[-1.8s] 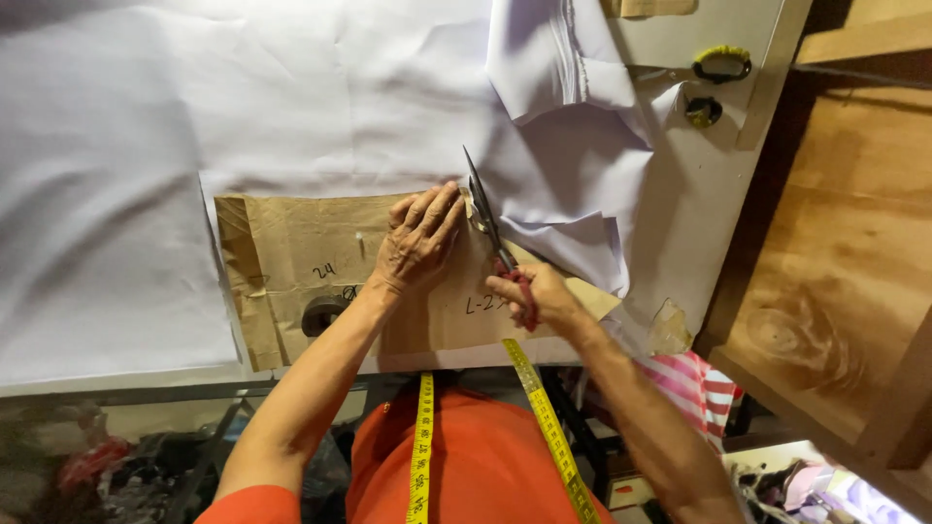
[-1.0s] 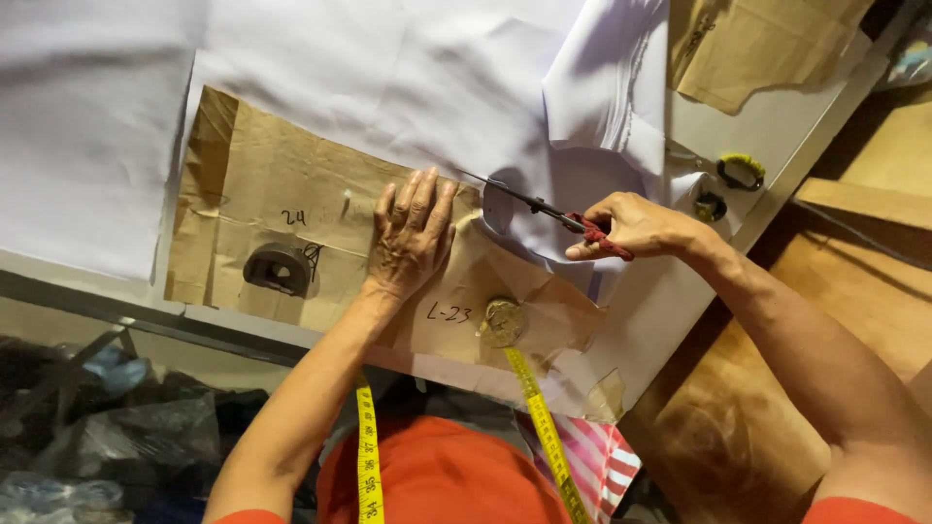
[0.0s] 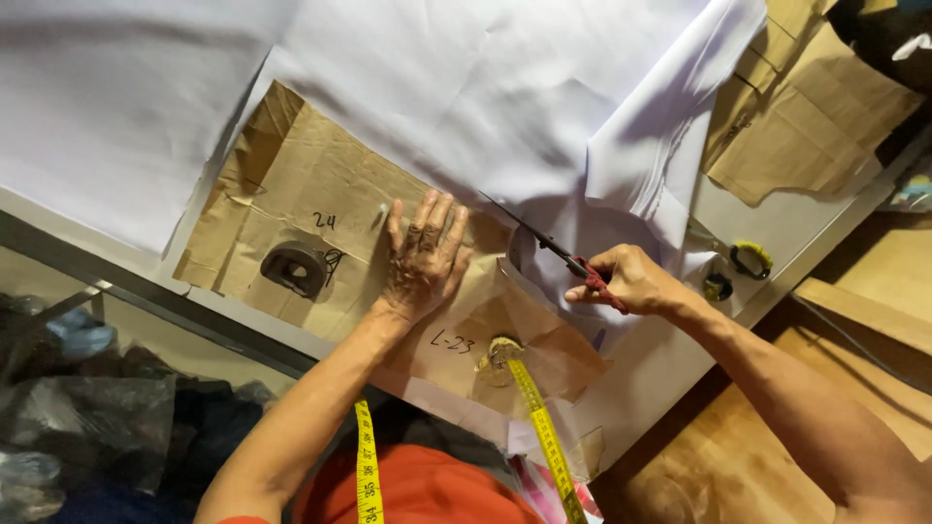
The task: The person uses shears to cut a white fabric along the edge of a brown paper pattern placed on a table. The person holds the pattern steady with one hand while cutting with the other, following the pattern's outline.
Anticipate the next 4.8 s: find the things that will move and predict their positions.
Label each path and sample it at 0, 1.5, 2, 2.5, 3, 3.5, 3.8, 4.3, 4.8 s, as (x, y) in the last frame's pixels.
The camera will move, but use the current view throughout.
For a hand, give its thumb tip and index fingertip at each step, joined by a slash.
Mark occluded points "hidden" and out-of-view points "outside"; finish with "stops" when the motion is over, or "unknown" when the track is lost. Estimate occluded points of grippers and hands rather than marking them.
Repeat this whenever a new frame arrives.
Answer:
red-handled shears: (568, 262) (511, 214) (487, 200) (478, 194) (463, 182) (464, 177) (456, 173) (435, 157) (417, 145)
left hand: (469, 244)/(465, 208) (449, 227)/(379, 150) (447, 224)/(372, 148) (448, 230)/(374, 149) (442, 228)/(376, 153) (443, 232)/(380, 153) (444, 228)/(374, 148) (441, 224)/(362, 145) (437, 224)/(366, 149)
right hand: (571, 298)/(602, 299) (523, 260)/(550, 252) (497, 251)/(531, 246) (481, 245)/(518, 236) (461, 238)/(500, 233) (473, 225)/(502, 221) (461, 228)/(497, 216) (440, 215)/(471, 209) (423, 205)/(455, 198)

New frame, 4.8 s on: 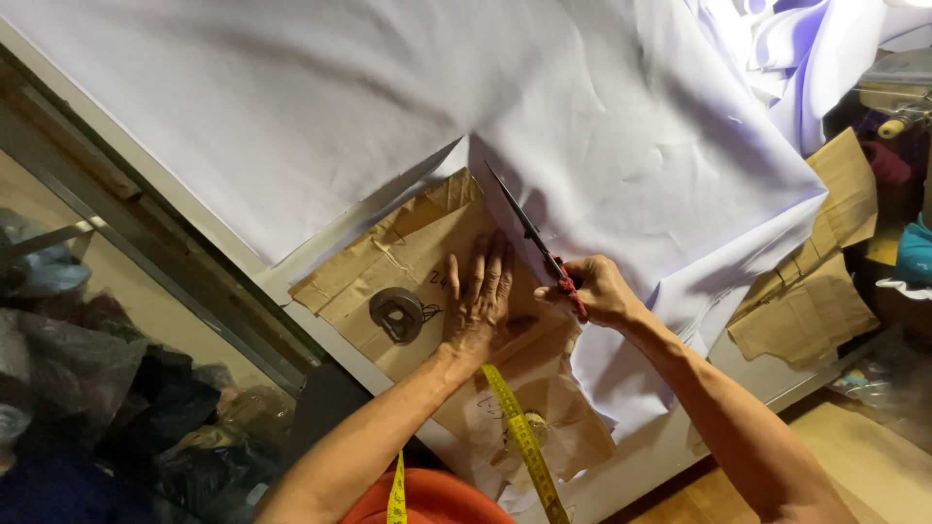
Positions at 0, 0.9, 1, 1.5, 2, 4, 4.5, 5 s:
red-handled shears: (546, 253) (528, 223) (527, 219) (519, 202) (523, 197) (616, 467) stops
small white fabric scrap: hidden hidden hidden hidden hidden (548, 523) (527, 502) (531, 510)
large white fabric sheet: (517, 99) (517, 99) (517, 99) (517, 99) (517, 99) hidden (627, 369) (627, 369)
right hand: (535, 303)/(565, 307) (526, 270)/(554, 269) (521, 262)/(549, 265) (519, 246)/(550, 247) (530, 249)/(553, 249) (585, 519)/(591, 514) (516, 502)/(538, 501) (533, 516)/(545, 517)

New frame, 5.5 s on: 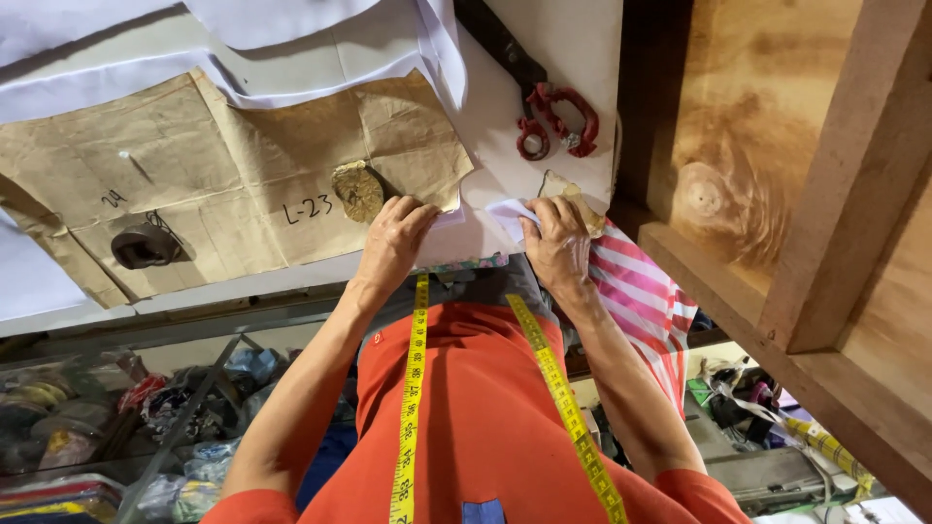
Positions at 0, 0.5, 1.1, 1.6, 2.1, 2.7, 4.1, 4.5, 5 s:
dark metal ring weight: (144, 246) (144, 246) (144, 246) (149, 253) (150, 244) (210, 4) outside stops
round tan stone weight: (358, 191) (358, 191) (362, 200) (372, 188) (374, 192) (365, 194) (348, 4) stops
left hand: (436, 215)/(435, 213) (433, 217)/(433, 215) (209, 256)/(148, 244) (180, 262)/(95, 231) (176, 268)/(104, 236) (232, 52)/outside (255, 259)/(228, 229) (145, 274)/(119, 244) (56, 357)/(37, 348)
right hand: (522, 220)/(528, 208) (519, 218)/(529, 204) (346, 243)/(357, 186) (334, 224)/(327, 168) (339, 227)/(331, 171) (338, 223)/(334, 174) (387, 65)/outside (512, 50)/(528, 39) outside

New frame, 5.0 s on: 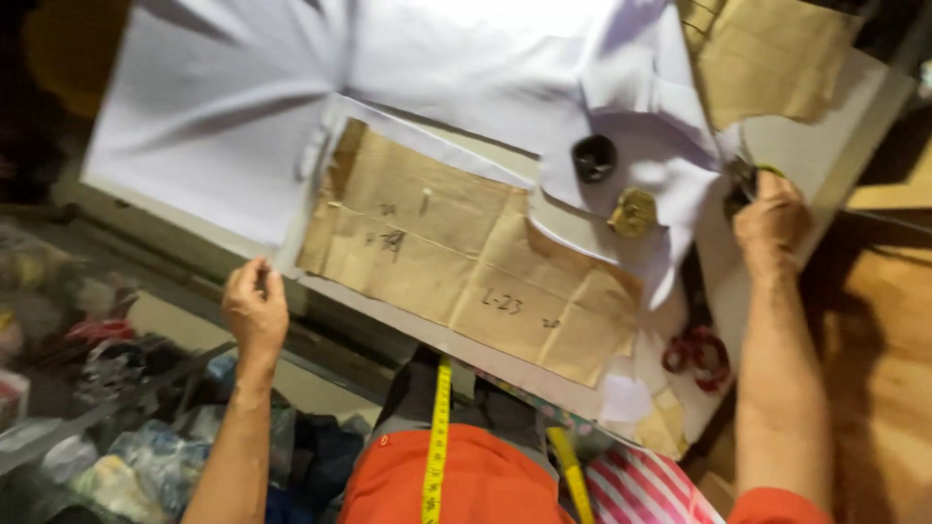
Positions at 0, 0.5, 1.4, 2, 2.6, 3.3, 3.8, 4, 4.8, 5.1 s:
yellow and black scissors: (747, 175) (750, 206) (455, 349) (326, 281) (264, 240) (269, 247) (275, 234) (269, 236) (273, 231) (285, 227)
left hand: (272, 272)/(267, 257) (301, 168)/(310, 169) (334, 145)/(337, 142) (326, 154)/(330, 159) (325, 154)/(329, 153) (334, 160)/(336, 158) (322, 153)/(324, 150) (320, 149)/(321, 148) (324, 149)/(324, 149) (330, 112)/(333, 121)
right hand: (758, 204)/(760, 178) (746, 236)/(760, 235) (469, 366)/(453, 344) (313, 297)/(322, 279) (230, 240)/(249, 241) (240, 246)/(255, 248) (245, 232)/(261, 233) (238, 233)/(258, 235) (242, 230)/(262, 232) (253, 227)/(273, 225)

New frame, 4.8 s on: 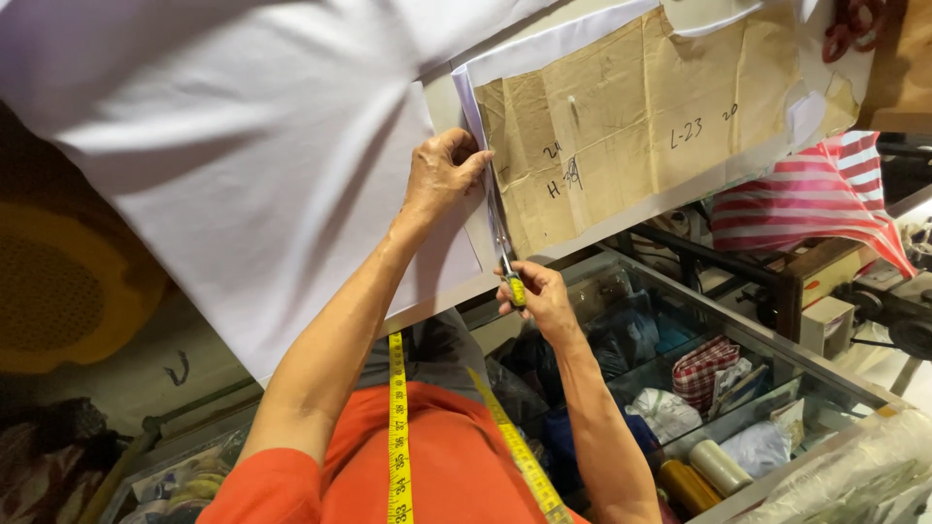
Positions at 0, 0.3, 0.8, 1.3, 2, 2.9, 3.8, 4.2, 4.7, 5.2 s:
yellow and black scissors: (507, 263) (501, 252) (499, 234) (490, 222) (483, 205) (472, 186) (474, 159) (461, 158) (415, 295) (418, 234)
left hand: (489, 153)/(479, 153) (471, 110)/(465, 117) (457, 83)/(451, 81) (460, 95)/(450, 86) (460, 89)/(448, 79) (458, 68)/(459, 67) (472, 59)/(465, 65) (469, 61)/(463, 67) (453, 104)/(442, 110) (460, 140)/(440, 149)
right hand: (500, 286)/(498, 273) (490, 277)/(494, 260) (500, 270)/(495, 245) (491, 265)/(492, 248) (485, 247)/(485, 230) (463, 226)/(477, 212) (464, 203)/(483, 194) (454, 197)/(470, 199) (385, 312)/(396, 308) (398, 225)/(381, 246)

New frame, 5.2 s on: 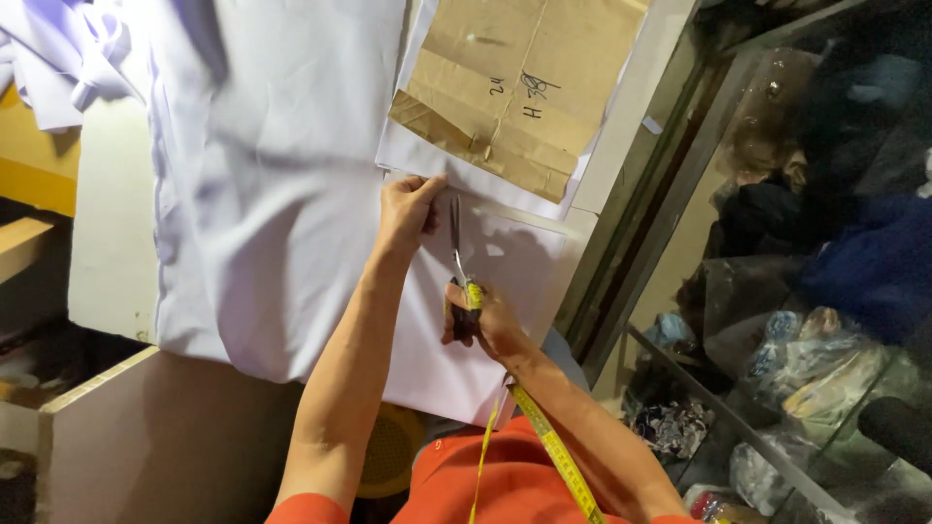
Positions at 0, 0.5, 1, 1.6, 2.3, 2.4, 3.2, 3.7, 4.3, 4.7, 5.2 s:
yellow and black scissors: (463, 277) (457, 266) (451, 267) (450, 267) (442, 266) (441, 266) (441, 265) (438, 266) (436, 265) (436, 265) (447, 278)
right hand: (442, 286)/(449, 307) (436, 274)/(439, 294) (428, 275)/(436, 295) (427, 276)/(437, 293) (418, 277)/(430, 291) (418, 277)/(429, 292) (417, 274)/(429, 289) (414, 275)/(428, 289) (410, 273)/(426, 291) (410, 272)/(424, 290) (423, 287)/(434, 303)

